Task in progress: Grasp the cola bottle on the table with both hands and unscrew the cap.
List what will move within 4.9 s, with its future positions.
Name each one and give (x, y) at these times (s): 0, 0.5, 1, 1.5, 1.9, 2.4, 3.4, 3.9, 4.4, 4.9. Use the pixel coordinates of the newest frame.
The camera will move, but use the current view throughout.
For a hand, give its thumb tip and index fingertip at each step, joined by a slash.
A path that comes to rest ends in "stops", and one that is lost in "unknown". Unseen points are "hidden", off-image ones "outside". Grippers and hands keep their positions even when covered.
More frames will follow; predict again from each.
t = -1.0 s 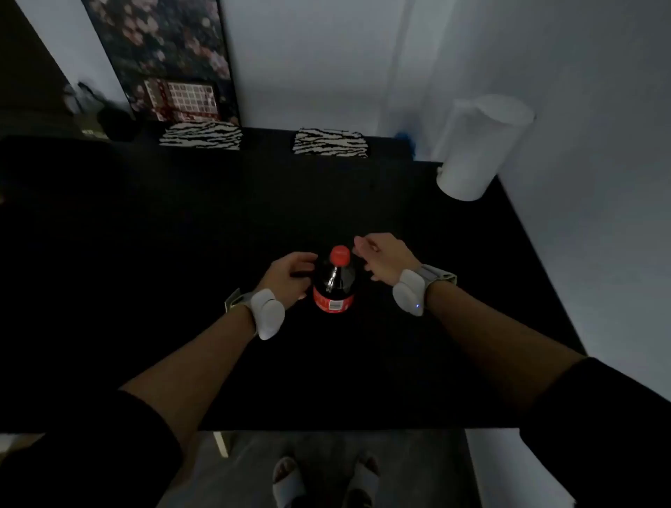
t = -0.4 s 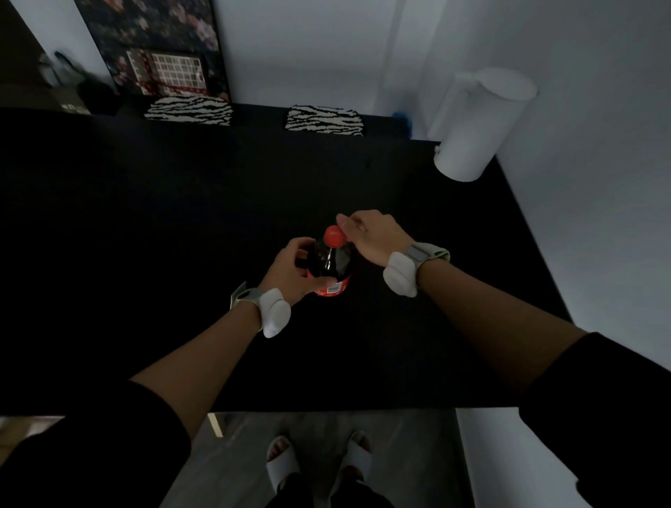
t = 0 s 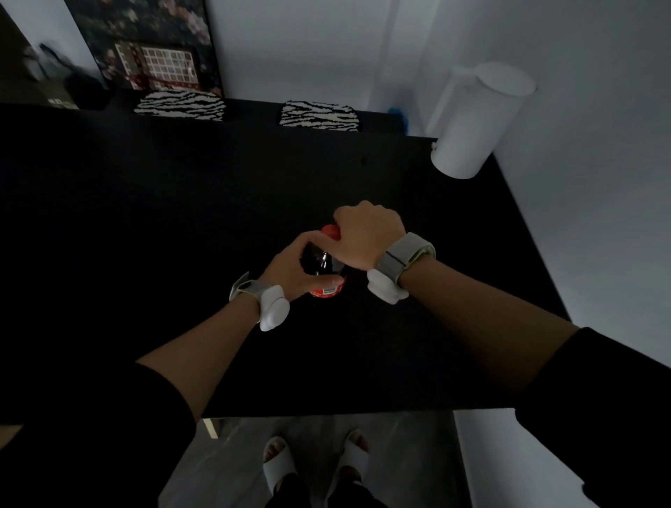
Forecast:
right hand: (309, 232)/(344, 238) (313, 233)/(338, 239) (310, 233)/(342, 237) (311, 234)/(336, 237) (309, 231)/(339, 237) (312, 240)/(337, 238) (309, 232)/(339, 236) (307, 233)/(344, 236) (312, 239)/(334, 231) (314, 240)/(322, 227)

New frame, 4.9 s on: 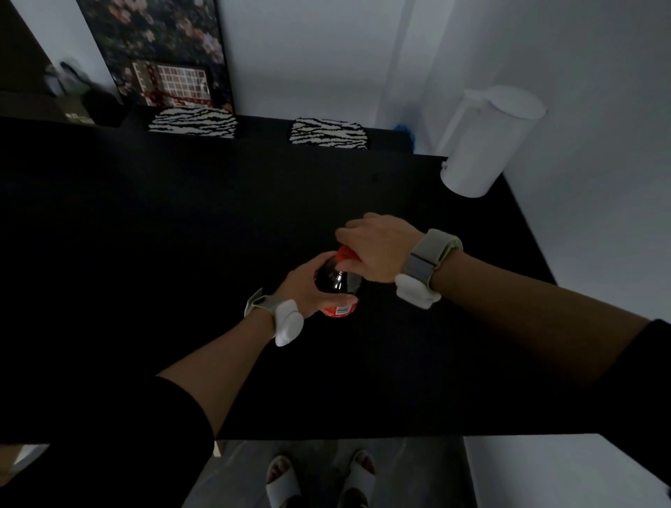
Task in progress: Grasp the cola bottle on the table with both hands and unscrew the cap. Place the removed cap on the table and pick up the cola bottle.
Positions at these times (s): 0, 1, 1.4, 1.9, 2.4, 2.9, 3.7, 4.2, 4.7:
red bottle cap: (346, 255) (346, 256) (346, 256) (346, 256) (345, 254) (374, 242) (382, 311) (380, 321) (384, 319)
left hand: (356, 301)/(347, 259) (356, 299)/(349, 260) (355, 300)/(348, 261) (357, 299)/(348, 260) (355, 300)/(349, 264) (353, 306)/(347, 260) (342, 324)/(333, 277) (341, 325)/(329, 282) (341, 318)/(333, 275)
right hand: (332, 262)/(339, 249) (333, 256)/(341, 247) (330, 255)/(341, 244) (330, 262)/(334, 232) (325, 254)/(343, 246) (362, 249)/(363, 234) (378, 318)/(380, 308) (378, 328)/(377, 316) (386, 296)/(388, 286)

